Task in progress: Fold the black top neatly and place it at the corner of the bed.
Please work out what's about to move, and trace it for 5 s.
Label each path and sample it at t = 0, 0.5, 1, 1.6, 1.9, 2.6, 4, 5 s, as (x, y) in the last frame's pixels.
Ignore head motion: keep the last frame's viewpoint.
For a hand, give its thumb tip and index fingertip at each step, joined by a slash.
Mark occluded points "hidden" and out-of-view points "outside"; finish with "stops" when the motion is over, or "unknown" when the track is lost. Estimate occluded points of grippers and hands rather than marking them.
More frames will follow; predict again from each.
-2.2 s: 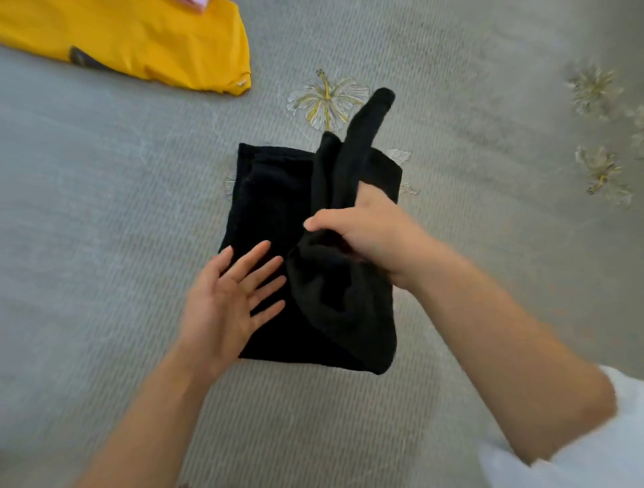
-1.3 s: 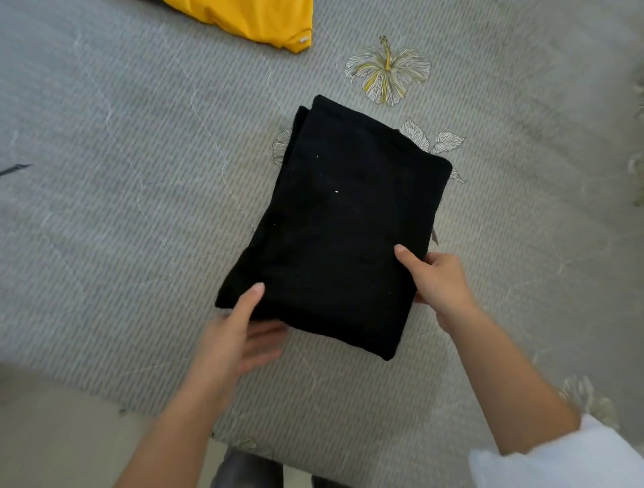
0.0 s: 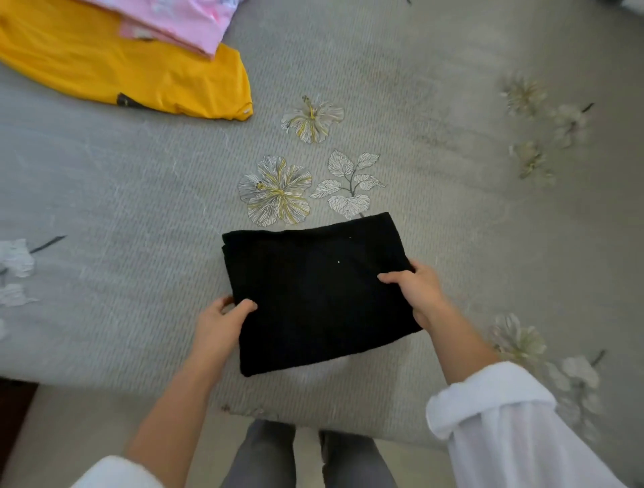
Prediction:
black top: (320, 292) (546, 479) outside outside outside outside outside outside
left hand: (256, 301)/(244, 295) (458, 443)/(447, 405) outside outside outside outside outside outside
right hand: (379, 276)/(384, 263) outside/(636, 486) outside outside outside outside outside outside

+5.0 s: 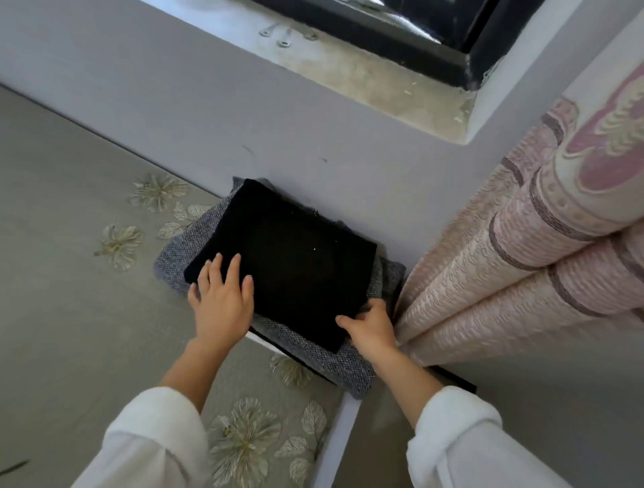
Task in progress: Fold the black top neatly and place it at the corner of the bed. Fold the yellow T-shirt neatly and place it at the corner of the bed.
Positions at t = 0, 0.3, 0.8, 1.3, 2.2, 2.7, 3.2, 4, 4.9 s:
left hand: (247, 276)/(236, 256) (242, 353)/(228, 332) outside unknown
right hand: (336, 317)/(360, 303) (332, 359)/(348, 327) outside unknown

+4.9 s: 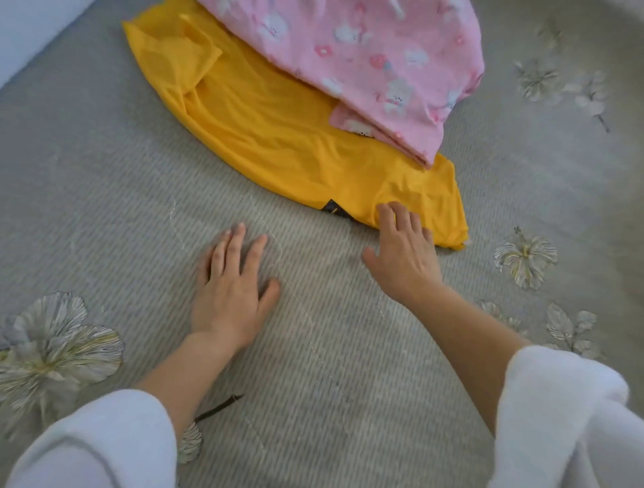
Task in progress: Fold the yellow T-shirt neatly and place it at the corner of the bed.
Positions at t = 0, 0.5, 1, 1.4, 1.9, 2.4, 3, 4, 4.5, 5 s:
yellow T-shirt: (282, 136) (301, 148) (365, 284) (447, 483) outside hidden hidden hidden outside outside
left hand: (272, 273)/(257, 235) (276, 278)/(251, 228) (337, 391)/(349, 353) outside unknown
right hand: (366, 245)/(380, 207) (380, 213)/(388, 225) (441, 422)/(462, 449) outside unknown

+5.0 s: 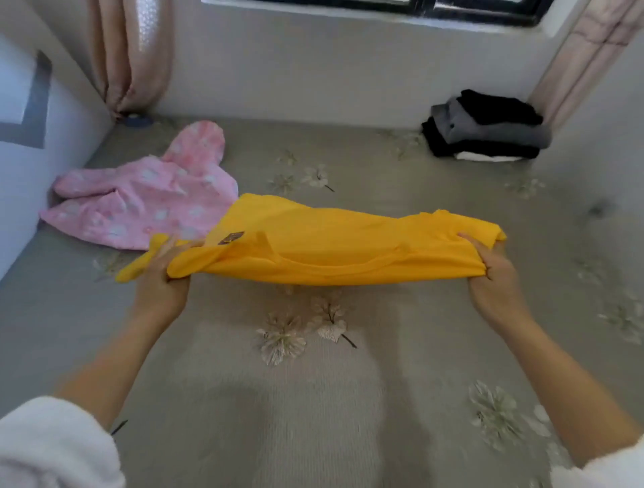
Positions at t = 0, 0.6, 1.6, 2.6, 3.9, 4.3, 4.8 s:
yellow T-shirt: (317, 241) (299, 338) (300, 347) (301, 358) (293, 352) (298, 353) (301, 366)
left hand: (191, 261)/(202, 244) (201, 459)/(206, 426) (360, 459)/(358, 420) outside/(409, 466) (164, 407)/(169, 400) (239, 465)/(246, 436) outside/(253, 460)
right hand: (468, 264)/(458, 232) (397, 458)/(401, 430) (417, 389)/(421, 388) (373, 419)/(369, 388) (242, 451)/(236, 419) (284, 433)/(287, 404) outside/(367, 453)

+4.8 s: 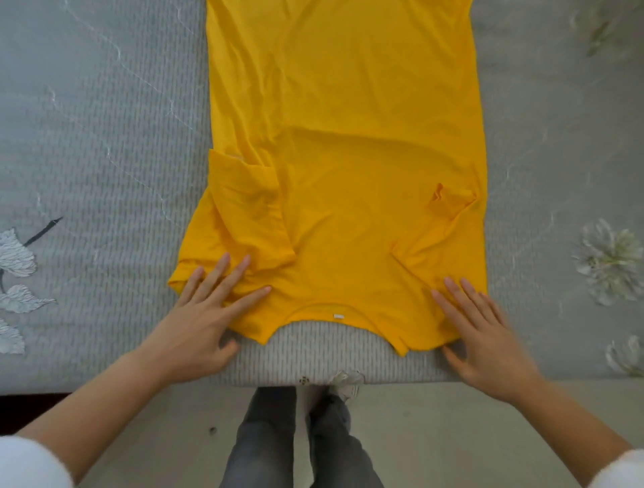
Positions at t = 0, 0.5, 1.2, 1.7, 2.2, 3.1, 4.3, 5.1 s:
yellow T-shirt: (347, 161) (363, 162) (343, 218) (344, 196) (347, 183) (340, 197) (303, 188) (283, 196)
left hand: (237, 338)/(268, 286) (254, 300)/(255, 321) (262, 153)/(266, 174) (242, 73)/(237, 81) (223, 176)/(184, 177) (216, 274)/(178, 258) (340, 241)/(352, 220) (241, 271)/(240, 272)
right hand: (438, 344)/(434, 291) (453, 292)/(441, 292) (451, 168)/(440, 166) (443, 104)/(450, 104) (474, 175)/(494, 169) (483, 253)/(485, 260) (394, 80)/(401, 74) (339, 157)/(355, 158)

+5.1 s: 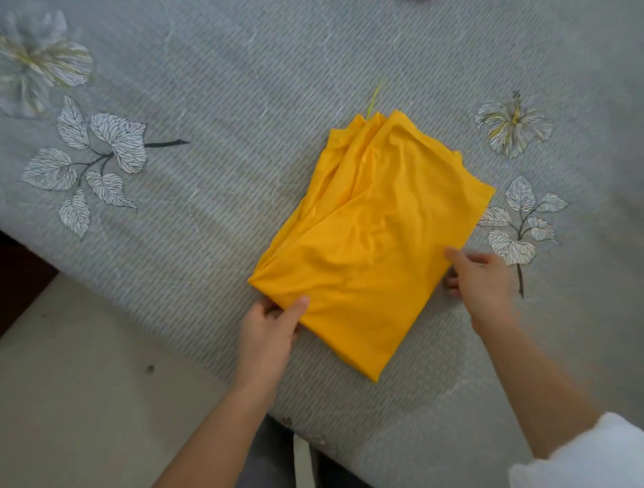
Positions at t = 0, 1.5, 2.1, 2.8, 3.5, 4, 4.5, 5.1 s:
yellow T-shirt: (370, 241) (358, 294) (357, 296) (494, 373) outside outside outside outside
left hand: (304, 295)/(300, 292) (243, 213)/(234, 211) (277, 235)/(271, 242) (393, 382)/(425, 372) unknown
right hand: (447, 250)/(457, 258) (461, 211)/(463, 206) (445, 230)/(460, 230) outside/(630, 426) unknown

